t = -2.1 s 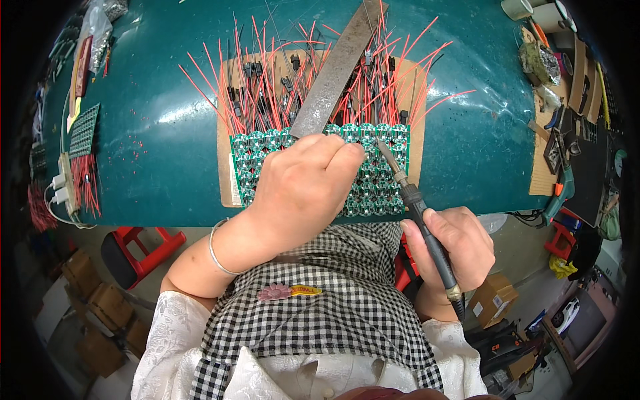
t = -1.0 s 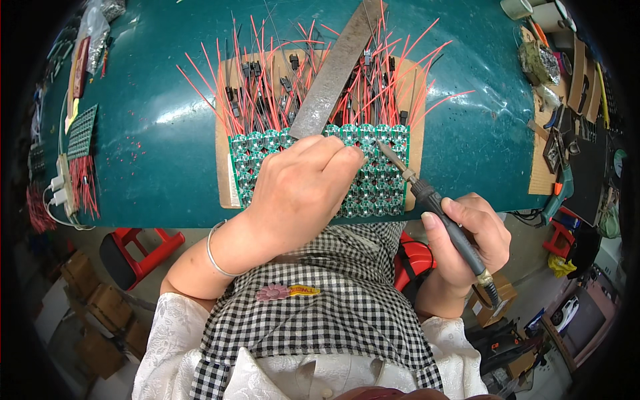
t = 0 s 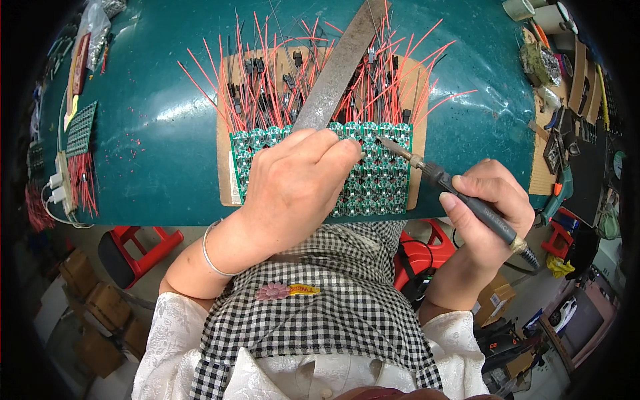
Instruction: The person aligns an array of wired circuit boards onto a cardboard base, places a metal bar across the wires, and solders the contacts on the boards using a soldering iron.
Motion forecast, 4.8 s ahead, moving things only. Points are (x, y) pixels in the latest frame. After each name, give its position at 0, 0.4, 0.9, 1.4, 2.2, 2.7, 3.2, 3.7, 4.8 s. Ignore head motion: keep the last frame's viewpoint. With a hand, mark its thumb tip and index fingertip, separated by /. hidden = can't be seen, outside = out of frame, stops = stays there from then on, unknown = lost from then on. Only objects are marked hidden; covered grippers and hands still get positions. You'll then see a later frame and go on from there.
soldering iron: (458, 188) (463, 186) (457, 218) (445, 215) (452, 208) (451, 235) (443, 230) (452, 223) (441, 247)
thin solder wire: (367, 143) (367, 143) (363, 171) (363, 168) (367, 166) (363, 195) (365, 189) (370, 187) (365, 206)
left hand: (343, 162)/(349, 153) (343, 159)/(349, 150) (341, 183)/(344, 178) (341, 179)/(345, 172) (345, 176)/(348, 169) (336, 203)/(345, 196) (339, 197)/(347, 191) (345, 194)/(352, 187) (341, 213)/(347, 208)
right hand: (444, 197)/(459, 180) (450, 195)/(463, 174) (446, 227)/(468, 213) (431, 219)/(449, 208) (440, 215)/(454, 199) (439, 244)/(457, 230) (430, 237)/(449, 224) (440, 231)/(455, 216) (429, 249)/(446, 239)

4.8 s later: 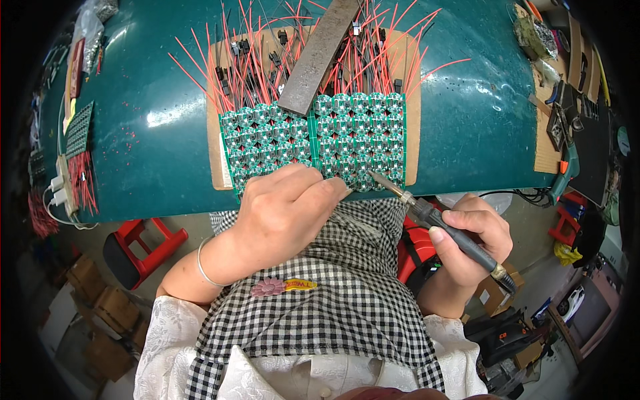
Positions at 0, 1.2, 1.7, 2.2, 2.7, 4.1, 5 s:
soldering iron: (443, 225) (468, 227) (440, 241) (437, 243) (441, 239) (404, 253) (428, 252)
thin solder wire: (359, 184) (351, 187) (358, 196) (359, 195) (362, 192) (347, 193) (340, 190)
left hand: (334, 193)/(339, 186) (334, 194)/(336, 190) (333, 207)/(340, 202) (335, 205)/(342, 197) (332, 206)/(347, 195) (329, 205)/(331, 201) (315, 195)/(314, 197)
right hand: (430, 229)/(448, 216) (459, 243)/(479, 226) (425, 246)/(443, 235) (424, 248)/(442, 240) (425, 243)/(443, 233) (395, 254)/(411, 257) (411, 265)/(441, 256)

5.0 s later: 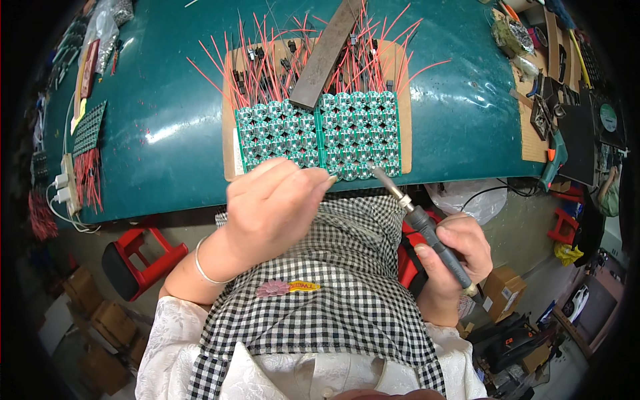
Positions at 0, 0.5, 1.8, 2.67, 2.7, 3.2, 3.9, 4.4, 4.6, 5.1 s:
soldering iron: (428, 231) (417, 226) (447, 220) (421, 209) (420, 208) (414, 208) (422, 207) (423, 194) (418, 189) (407, 193)
thin solder wire: (344, 174) (353, 173) hidden (350, 156) (349, 156) (348, 158) (333, 154) (349, 141) stops
left hand: (321, 182)/(320, 178) (336, 185)/(338, 178) (251, 177)/(243, 174) (327, 167)/(331, 159) (327, 167)/(332, 158) (329, 171)/(333, 161) (324, 156)/(320, 155) (329, 152)/(333, 144) stops
right hand: (413, 247)/(441, 233) (402, 227)/(425, 225) (435, 235)/(465, 225) (409, 215)/(436, 214) (408, 214)/(435, 212) (400, 215)/(427, 214) (406, 219)/(434, 214) (409, 204)/(438, 196) (405, 197)/(433, 191) (390, 204)/(418, 200)

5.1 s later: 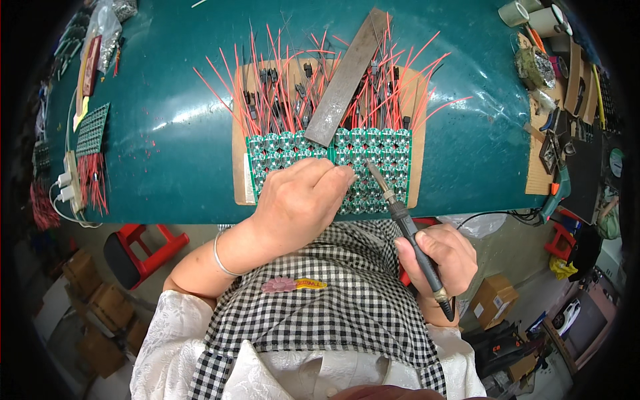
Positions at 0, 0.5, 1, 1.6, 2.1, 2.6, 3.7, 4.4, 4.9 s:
soldering iron: (411, 231) (418, 232) (429, 219) (408, 216) (439, 217) (432, 209) (437, 199) (445, 195) (455, 218)
thin solder wire: (360, 170) (351, 176) (363, 160) (359, 154) (343, 165) (355, 158) (358, 155) (358, 154) (348, 172)
left hand: (343, 183)/(346, 174) (334, 186)/(328, 186) (345, 168)/(341, 167) (343, 167)/(345, 160) (330, 173)/(324, 172) (336, 168)/(339, 161) (341, 166)/(343, 158) (339, 166)/(342, 160) (333, 182)/(327, 177)
right hand: (394, 238)/(420, 240) (406, 235)/(429, 235) (415, 220)/(441, 220) (390, 227)/(418, 224) (424, 224)/(452, 224) (419, 211)/(443, 212) (427, 199)/(447, 201) (430, 200)/(449, 193) (448, 218)/(469, 217)

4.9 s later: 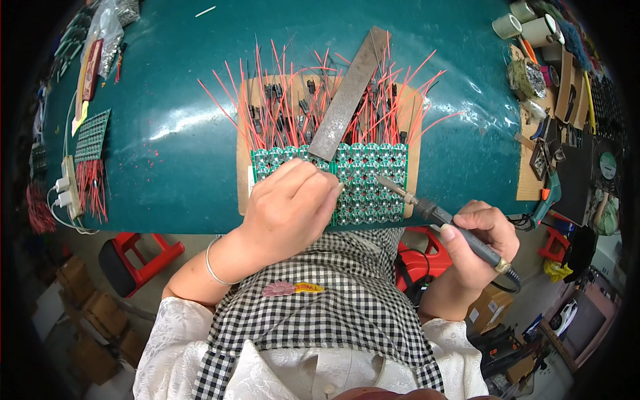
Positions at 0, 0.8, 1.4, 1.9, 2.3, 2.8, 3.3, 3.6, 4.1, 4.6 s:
soldering iron: (448, 222) (432, 220) (435, 215) (450, 230) (428, 237) (427, 233) (437, 232) (433, 229) (435, 227) (433, 252)
thin solder wire: (350, 181) (357, 184) (358, 183) (346, 194) (355, 199) (355, 198) (358, 197) (359, 195) (361, 195) (355, 213)
left hand: (336, 189)/(331, 185) (341, 193)/(339, 189) (339, 189)/(342, 184) (334, 199)/(329, 196) (335, 204)/(339, 200) (335, 205)/(340, 198) (336, 205)/(340, 199) (341, 202)/(344, 198) (342, 201)/(344, 197) (335, 218)/(337, 215)
right hand: (442, 223)/(461, 221) (421, 222)/(438, 218) (426, 217)/(443, 212) (449, 235)/(464, 232) (418, 238)/(437, 236) (416, 235)/(433, 233) (429, 235)/(446, 232) (424, 232)/(440, 228) (422, 233)/(439, 225) (425, 253)/(442, 252)

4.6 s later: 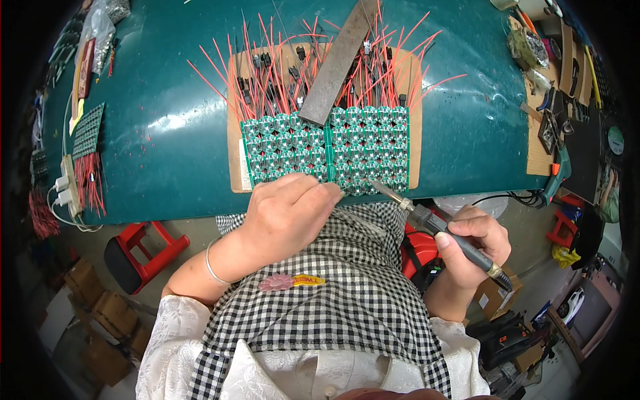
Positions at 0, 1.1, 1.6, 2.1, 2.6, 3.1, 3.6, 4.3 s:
soldering iron: (444, 230) (440, 219) (460, 219) (433, 241) (430, 239) (438, 238) (438, 233) (450, 239)
thin solder wire: (354, 190) (358, 184) (348, 190) (356, 197) (355, 197) (356, 198) (359, 195) (345, 204)
left hand: (332, 196)/(334, 192) (340, 193)/(343, 186) (333, 196)/(327, 196) (338, 206)/(339, 206) (337, 207)/(338, 206) (336, 210)/(338, 207) (344, 205)/(343, 202) (331, 207)/(329, 211)
right hand: (435, 233)/(454, 230) (427, 224)/(446, 218) (454, 226)/(471, 222) (423, 244)/(441, 241) (418, 242)/(435, 237) (429, 242)/(446, 237) (426, 236)/(443, 231) (442, 256)/(463, 244)

